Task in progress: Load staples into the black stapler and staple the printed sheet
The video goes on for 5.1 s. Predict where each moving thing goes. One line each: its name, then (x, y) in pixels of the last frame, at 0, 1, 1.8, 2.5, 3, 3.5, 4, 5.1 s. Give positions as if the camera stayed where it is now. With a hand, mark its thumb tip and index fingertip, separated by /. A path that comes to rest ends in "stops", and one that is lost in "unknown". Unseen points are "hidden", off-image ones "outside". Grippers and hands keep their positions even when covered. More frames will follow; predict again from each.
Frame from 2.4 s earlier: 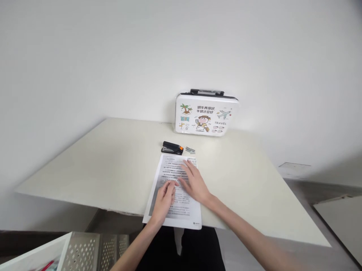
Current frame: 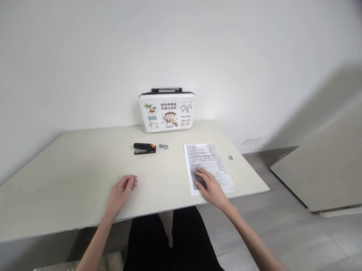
printed sheet of paper: (206, 168) (206, 168) (206, 168) (206, 168) (207, 168) (185, 183) (150, 189) (149, 185)
left hand: (136, 178)/(137, 180) (133, 179)/(135, 181) (134, 177)/(135, 180) (132, 179)/(135, 182) (132, 180)/(135, 183) (139, 181)/(143, 183) (142, 185)/(143, 174) (140, 184)/(140, 175)
right hand: (198, 183)/(195, 174) (173, 195)/(169, 197) (172, 190)/(170, 195) (174, 193)/(169, 195) (214, 177)/(213, 163) (190, 197)/(186, 181) (149, 203)/(147, 185) (145, 153)/(144, 149)

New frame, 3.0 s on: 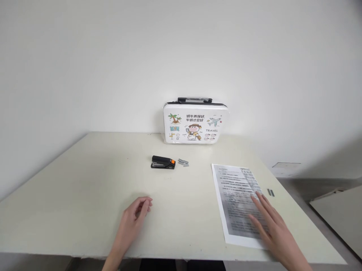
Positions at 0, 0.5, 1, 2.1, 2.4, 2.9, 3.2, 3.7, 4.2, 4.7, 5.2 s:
black stapler with orange button: (163, 163) (163, 163) (163, 163) (163, 164) (190, 182) (225, 206) stops
printed sheet of paper: (242, 202) (213, 219) (168, 216) (168, 210) stops
left hand: (149, 202)/(151, 204) (157, 204)/(160, 206) (159, 208)/(161, 193) (156, 206)/(157, 193) (156, 206)/(158, 192) (157, 203)/(158, 191) (170, 211)/(174, 198) (201, 214)/(207, 208) (217, 208)/(215, 202) (204, 203)/(202, 201) (196, 205)/(196, 192)
right hand: (253, 217)/(252, 196) (218, 241)/(215, 217) (166, 237)/(166, 212) (164, 166)/(164, 161) (192, 185)/(192, 177) (228, 210)/(225, 202) (240, 201)/(232, 196) (244, 198)/(234, 195) stops

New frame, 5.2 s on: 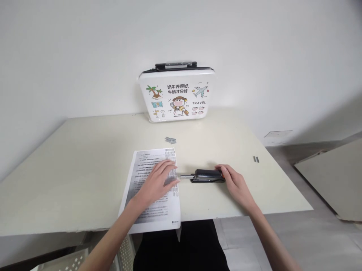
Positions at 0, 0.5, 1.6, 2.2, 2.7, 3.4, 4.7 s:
printed sheet of paper: (152, 187) (152, 187) (152, 187) (152, 187) (152, 187) (152, 187) (145, 187)
strip of silver staples: hidden hidden (179, 168) (184, 176) (185, 177) hidden hidden
left hand: (178, 180)/(179, 169) (164, 156)/(166, 153) (182, 169)/(185, 168) (185, 178)/(190, 176) (185, 180)/(187, 174) (195, 186)/(197, 166) (152, 227)/(160, 203)
right hand: (223, 168)/(214, 167) (223, 168)/(214, 168) (222, 168)/(214, 167) (223, 168)/(215, 169) (223, 168)/(215, 169) (212, 183)/(212, 176) (211, 185)/(211, 179)

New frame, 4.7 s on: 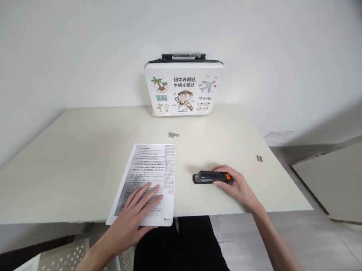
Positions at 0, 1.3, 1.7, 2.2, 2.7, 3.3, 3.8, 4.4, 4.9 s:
black stapler with orange button: (213, 178) (214, 179) (209, 180) (206, 179) stops
printed sheet of paper: (147, 181) (173, 174) stops
left hand: (154, 220)/(162, 197) (191, 194)/(193, 170) (202, 189)/(200, 166) stops
right hand: (215, 182)/(214, 175) (217, 175)/(212, 167) (204, 168)/(200, 154) (202, 168)/(197, 158) (200, 169)/(194, 161) (203, 166)/(197, 160) (201, 169)/(196, 163) stops

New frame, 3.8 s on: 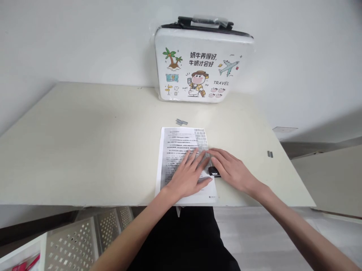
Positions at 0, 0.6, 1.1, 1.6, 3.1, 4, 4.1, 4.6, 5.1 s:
black stapler with orange button: (217, 172) (216, 172) (216, 172) (216, 172) (226, 175) (260, 169) (262, 169) (266, 169) (249, 166)
printed sheet of paper: (186, 163) (185, 163) (185, 163) (184, 163) (182, 165) (217, 169) (224, 162) (246, 146) (250, 150)
left hand: (213, 180)/(211, 159) (212, 179)/(211, 159) (212, 178)/(210, 157) (212, 179)/(210, 158) (209, 183)/(208, 161) (206, 197)/(214, 175) (215, 190)/(221, 168) (244, 172)/(240, 154) (207, 176)/(210, 158)
right hand: (213, 160)/(205, 153) (213, 161)/(204, 153) (213, 160)/(204, 154) (213, 160)/(204, 153) (224, 182)/(221, 172) (261, 175)/(261, 174) (262, 175)/(262, 174) (264, 174)/(269, 171) (250, 171)/(251, 169)

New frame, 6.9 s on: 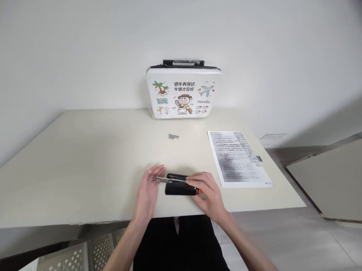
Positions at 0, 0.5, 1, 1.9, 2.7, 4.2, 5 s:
black stapler with orange button: (183, 185) (185, 195) (194, 189) (163, 145) (162, 139) stops
strip of silver staples: hidden hidden hidden (139, 184) (162, 186) (266, 163) (266, 163)
left hand: (149, 169)/(159, 168) (162, 173)/(166, 172) (162, 179)/(166, 171) (141, 175)/(147, 172) (157, 170)/(171, 168) (162, 173)/(164, 174) (169, 153)/(169, 146)
right hand: (191, 188)/(185, 183) (191, 202)/(181, 205) (207, 195)/(199, 190) (163, 147)/(167, 142) (164, 187)/(164, 184) (211, 184)/(209, 186) (209, 184)/(206, 186)

